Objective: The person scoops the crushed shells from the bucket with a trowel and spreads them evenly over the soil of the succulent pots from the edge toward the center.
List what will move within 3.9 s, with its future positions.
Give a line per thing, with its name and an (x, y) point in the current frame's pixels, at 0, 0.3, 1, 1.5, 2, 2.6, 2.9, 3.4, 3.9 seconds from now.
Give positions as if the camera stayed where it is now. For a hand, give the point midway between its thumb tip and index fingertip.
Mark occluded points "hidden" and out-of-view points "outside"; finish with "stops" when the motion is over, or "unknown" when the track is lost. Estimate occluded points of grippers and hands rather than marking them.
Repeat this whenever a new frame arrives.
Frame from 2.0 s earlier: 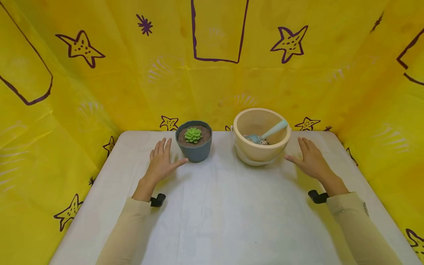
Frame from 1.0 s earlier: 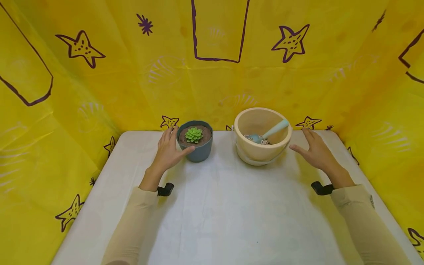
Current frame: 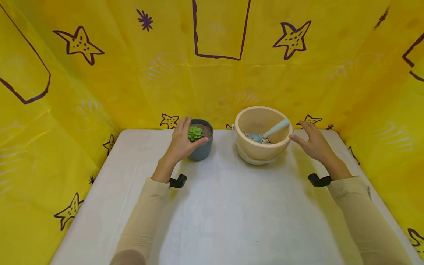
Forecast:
left hand: (196, 126) (200, 125) (213, 121) (222, 119) (229, 119) (239, 124) stops

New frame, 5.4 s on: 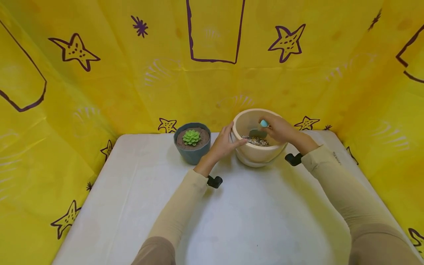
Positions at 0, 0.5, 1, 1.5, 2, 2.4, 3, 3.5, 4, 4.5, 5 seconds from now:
right hand: (259, 126) (257, 127) (259, 128) (265, 121) (266, 116) (266, 117) (265, 120) (262, 118) (261, 117) (262, 118) (262, 121)

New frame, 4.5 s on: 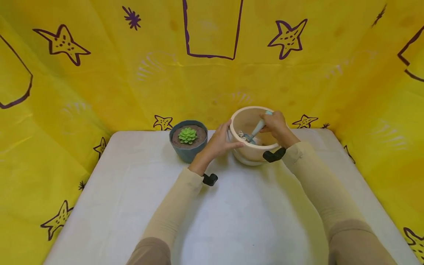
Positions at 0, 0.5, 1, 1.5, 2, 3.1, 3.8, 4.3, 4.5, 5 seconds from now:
light blue trowel: (256, 131) (255, 132) (258, 131) (258, 129) (260, 127) (266, 121) (271, 120) (273, 119) stops
right hand: (261, 116) (261, 119) (265, 116) (269, 112) (272, 110) (285, 104) (291, 102) (294, 102) stops

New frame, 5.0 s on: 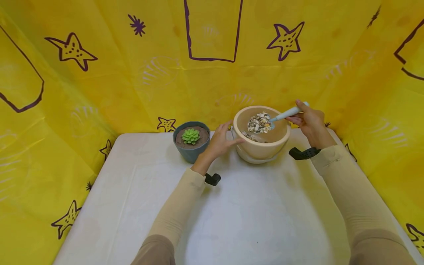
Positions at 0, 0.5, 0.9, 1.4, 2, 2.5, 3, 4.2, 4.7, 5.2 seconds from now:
light blue trowel: (276, 119) (276, 118) (277, 117) (275, 114) (269, 110) (259, 109) (248, 110) (226, 117) (221, 120) (217, 121)
left hand: (236, 129) (233, 128) (230, 128) (224, 128) (219, 127) (210, 126) (202, 125) (181, 133) (178, 136) (179, 138)
right hand: (296, 101) (298, 100) (300, 99) (300, 96) (293, 92) (281, 90) (268, 90) (242, 99) (236, 102) (232, 103)

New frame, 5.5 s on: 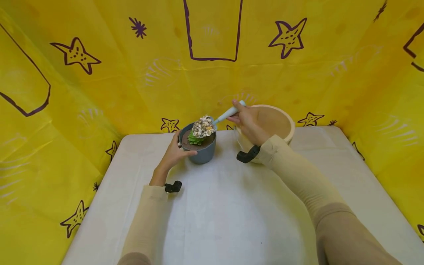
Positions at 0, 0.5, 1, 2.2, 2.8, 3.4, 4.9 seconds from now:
right hand: (232, 102) (231, 103) (228, 103) (226, 106) (225, 106) (226, 103) (223, 106)

